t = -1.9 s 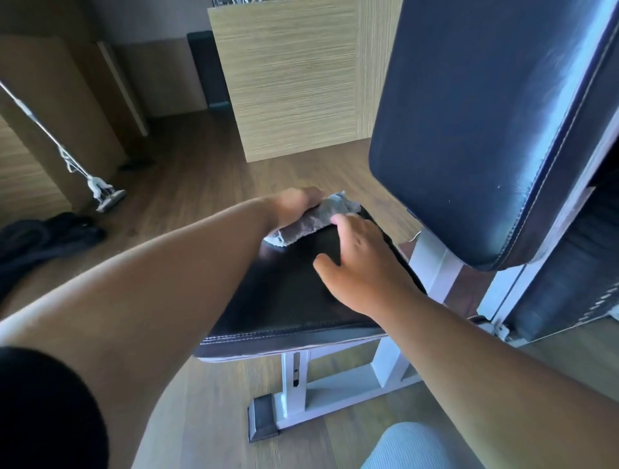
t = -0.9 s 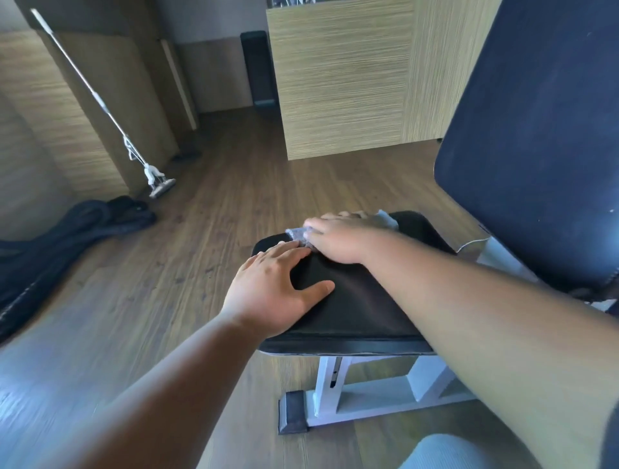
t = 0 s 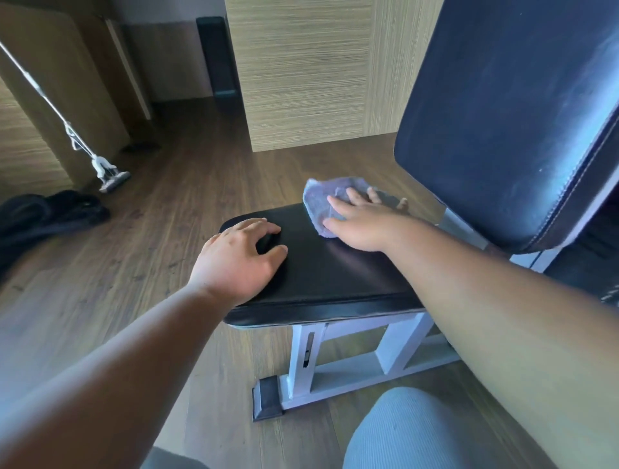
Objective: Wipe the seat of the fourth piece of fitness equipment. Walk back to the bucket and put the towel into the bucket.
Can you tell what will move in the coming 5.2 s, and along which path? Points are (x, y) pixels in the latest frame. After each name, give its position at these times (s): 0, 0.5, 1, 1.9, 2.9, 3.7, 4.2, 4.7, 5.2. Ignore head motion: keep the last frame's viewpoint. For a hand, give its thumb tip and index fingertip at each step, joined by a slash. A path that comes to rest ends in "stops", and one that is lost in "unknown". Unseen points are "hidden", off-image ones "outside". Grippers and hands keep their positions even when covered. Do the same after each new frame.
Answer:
gray towel: (337, 198) (334, 232) (346, 246) hidden hidden hidden hidden hidden hidden
left hand: (282, 242)/(278, 225) (276, 245)/(277, 227) (256, 258)/(260, 252) outside unknown
right hand: (330, 219)/(328, 199) (338, 247)/(328, 223) (358, 246)/(358, 267) unknown

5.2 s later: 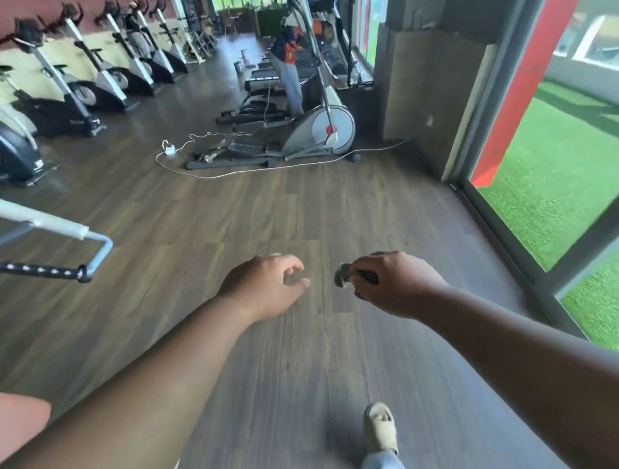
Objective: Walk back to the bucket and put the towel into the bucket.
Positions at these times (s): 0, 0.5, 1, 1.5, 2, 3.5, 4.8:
gray towel: (347, 276) (233, 187) (167, 150) (112, 128) (52, 119) outside outside
left hand: (309, 278)/(303, 269) (212, 201)/(207, 200) (154, 155)/(152, 156) (100, 133)/(96, 137) (41, 130)/(38, 132) outside outside
right hand: (358, 275)/(358, 284) (232, 182)/(232, 187) (170, 147)/(171, 152) (110, 125)/(115, 129) (53, 116)/(59, 120) outside outside

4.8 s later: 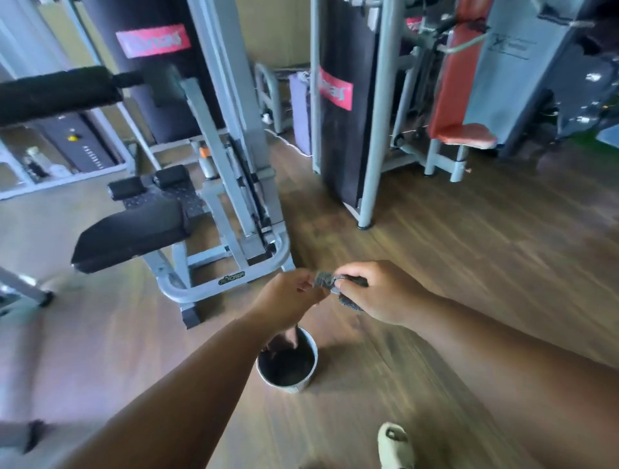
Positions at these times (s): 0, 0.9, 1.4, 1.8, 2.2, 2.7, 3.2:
gray towel: (336, 285) (303, 244) (253, 241) (215, 228) (242, 228) (275, 247) (287, 333)
left hand: (327, 288)/(325, 292) (281, 220)/(285, 221) (222, 203)/(228, 196) (181, 194)/(184, 186) (195, 211)/(198, 201) (235, 252)/(239, 243) (262, 340)/(265, 332)
right hand: (339, 282)/(332, 285) (305, 249)/(285, 216) (249, 223)/(252, 208) (236, 212)/(247, 210) (262, 206)/(270, 191) (290, 232)/(295, 233) (304, 325)/(304, 324)

